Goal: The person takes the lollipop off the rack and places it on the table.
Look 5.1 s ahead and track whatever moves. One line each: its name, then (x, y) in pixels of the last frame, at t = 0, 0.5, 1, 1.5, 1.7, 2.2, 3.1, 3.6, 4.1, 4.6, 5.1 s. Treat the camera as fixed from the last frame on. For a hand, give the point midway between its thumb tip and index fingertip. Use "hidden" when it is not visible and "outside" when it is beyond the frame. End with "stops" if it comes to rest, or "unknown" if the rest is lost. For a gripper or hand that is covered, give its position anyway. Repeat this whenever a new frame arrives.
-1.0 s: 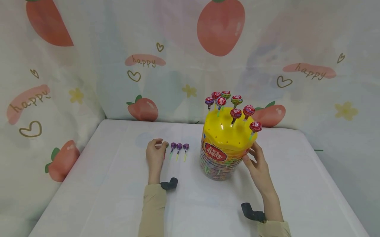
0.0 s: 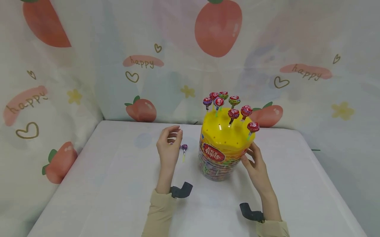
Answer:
red lollipop with yellow stick: (233, 115) (233, 115) (233, 115) (234, 114) (235, 114) (235, 111) (200, 128) (179, 128) (160, 135) (156, 141) (156, 144)
left hand: (187, 129) (209, 124) (223, 120) (238, 115) (241, 115) (241, 113) (207, 128) (186, 127) (168, 133) (164, 140) (164, 142)

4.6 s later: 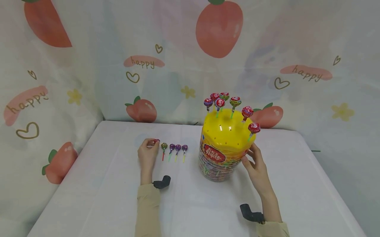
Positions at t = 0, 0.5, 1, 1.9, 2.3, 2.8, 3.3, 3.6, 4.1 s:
left hand: (165, 140) (165, 143) (164, 144) (163, 138) (168, 130) (188, 128) (215, 130) (232, 129) (255, 129)

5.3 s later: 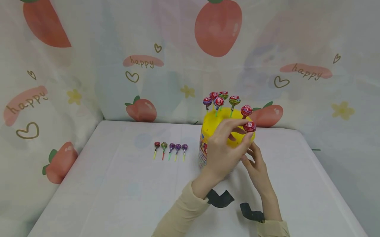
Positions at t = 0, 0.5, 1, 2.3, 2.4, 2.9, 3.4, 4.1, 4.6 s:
red lollipop with green stick: (249, 127) (226, 133) (198, 132) (151, 137) (151, 139) (150, 142) (150, 144) hidden hidden
left hand: (256, 128) (232, 134) (205, 132) (159, 135) (159, 137) (158, 140) (157, 141) (160, 138) (177, 131)

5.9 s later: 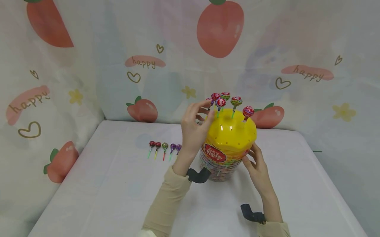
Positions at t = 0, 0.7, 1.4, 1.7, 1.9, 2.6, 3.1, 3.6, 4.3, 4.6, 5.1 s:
blue and red lollipop: (221, 103) (220, 103) (219, 100) (212, 112) (206, 119) (187, 134) (178, 143) (182, 158) (183, 165) stops
left hand: (219, 107) (227, 104) (224, 102) (218, 112) (212, 120) (195, 134) (186, 143) (189, 158) (189, 163) (188, 162) (189, 153)

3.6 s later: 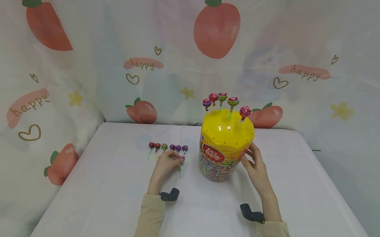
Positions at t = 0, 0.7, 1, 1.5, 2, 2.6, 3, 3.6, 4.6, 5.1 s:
purple lollipop with yellow stick: (207, 103) (207, 103) (207, 103) (207, 103) (207, 103) (207, 103) (207, 103) (206, 103) (204, 101) (193, 116)
left hand: (188, 159) (189, 164) (188, 163) (188, 154) (191, 143) (195, 126) (203, 112) (212, 103) (209, 102) (199, 116)

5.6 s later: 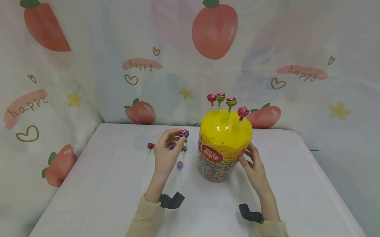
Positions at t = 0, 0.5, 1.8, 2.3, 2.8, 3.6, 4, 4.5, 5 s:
purple lollipop with yellow stick: (184, 134) (174, 142) (173, 164) stops
left hand: (191, 134) (181, 141) (180, 162) (179, 163) (177, 158) (184, 145) (190, 136) (205, 127) (230, 120)

